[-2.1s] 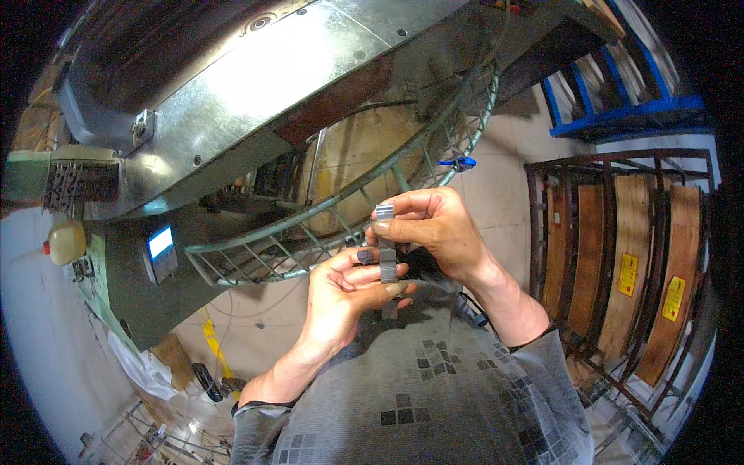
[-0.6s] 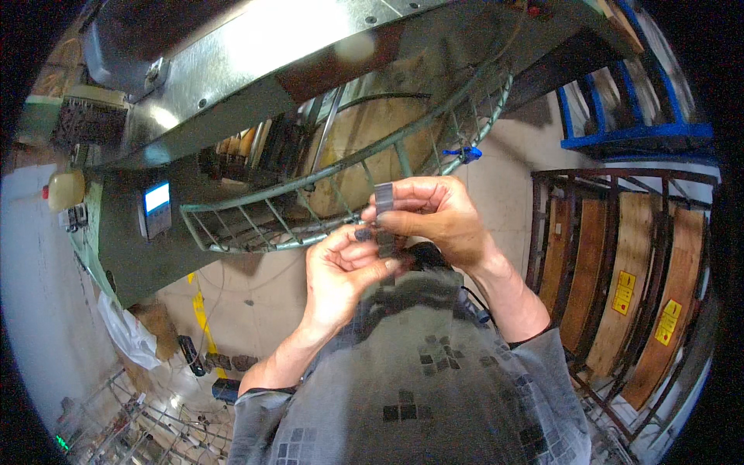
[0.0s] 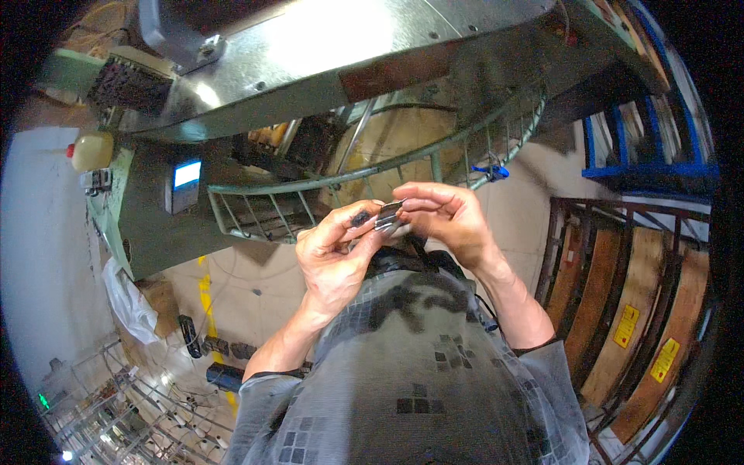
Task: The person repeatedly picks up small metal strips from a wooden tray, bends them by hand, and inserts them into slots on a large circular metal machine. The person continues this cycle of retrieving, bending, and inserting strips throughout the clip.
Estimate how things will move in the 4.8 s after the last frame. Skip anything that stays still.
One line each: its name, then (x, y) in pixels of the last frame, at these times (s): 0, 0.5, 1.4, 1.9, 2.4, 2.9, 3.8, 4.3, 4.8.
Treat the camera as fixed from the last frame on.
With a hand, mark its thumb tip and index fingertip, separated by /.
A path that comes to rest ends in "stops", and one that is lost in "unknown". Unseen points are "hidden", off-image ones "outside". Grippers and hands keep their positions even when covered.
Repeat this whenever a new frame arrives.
bunch of thin metal strips: (389, 215) (295, 80) outside outside stops
small dark stack of metal strips: (360, 219) (237, 75) outside hidden hidden hidden hidden hidden hidden
left hand: (380, 229)/(373, 202) (287, 93)/(264, 54) outside outside outside outside stops
right hand: (408, 221)/(397, 191) (349, 128)/(335, 74) outside outside outside outside outside outside outside

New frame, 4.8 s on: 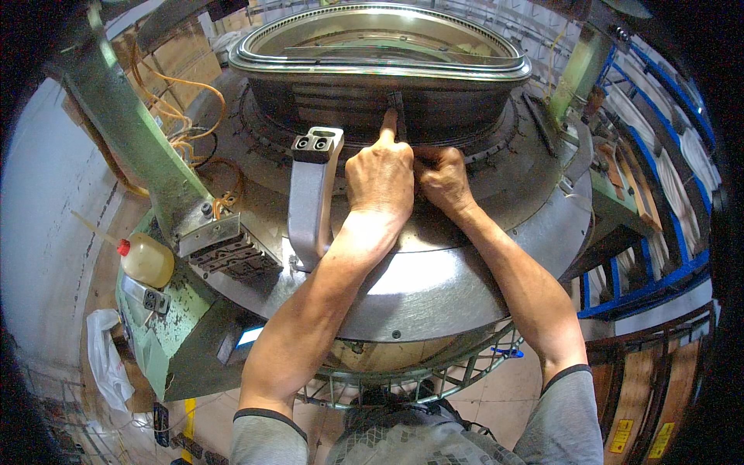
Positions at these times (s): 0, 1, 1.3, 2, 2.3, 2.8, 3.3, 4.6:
right hand: (414, 162)/(403, 155) (416, 162)/(407, 158) (415, 163)/(406, 157) (416, 164)/(407, 157) (417, 166)/(407, 160) (416, 166)/(408, 160) (416, 165)/(408, 160) (387, 171)/(406, 183)

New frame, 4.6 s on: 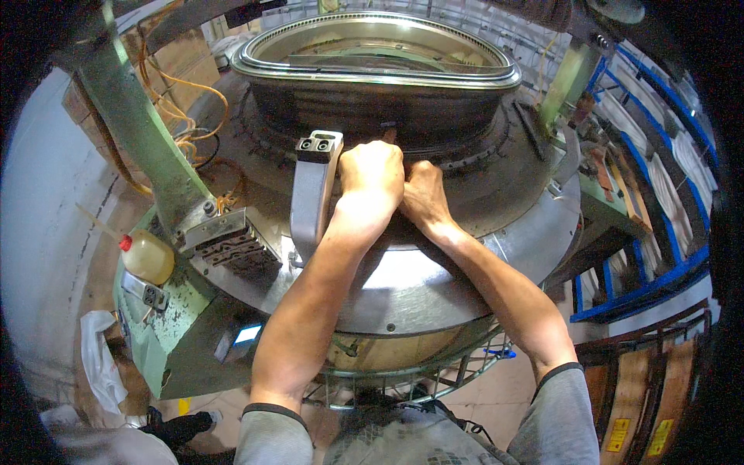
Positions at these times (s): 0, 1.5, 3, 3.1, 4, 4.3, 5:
small dark stack of metal strips: hidden (413, 183) (392, 135) (390, 137) hidden hidden hidden
narrow bunch of thin metal strips: hidden hidden (420, 136) (425, 132) (404, 125) stops
left hand: (386, 163)/(383, 167) (417, 187)/(421, 178) (414, 150)/(408, 142) (413, 147)/(407, 141) (393, 154)/(399, 154) stops
right hand: (382, 174)/(400, 186) (386, 126)/(373, 128) (421, 176)/(416, 181) (423, 171)/(418, 178) (407, 165)/(406, 166) stops

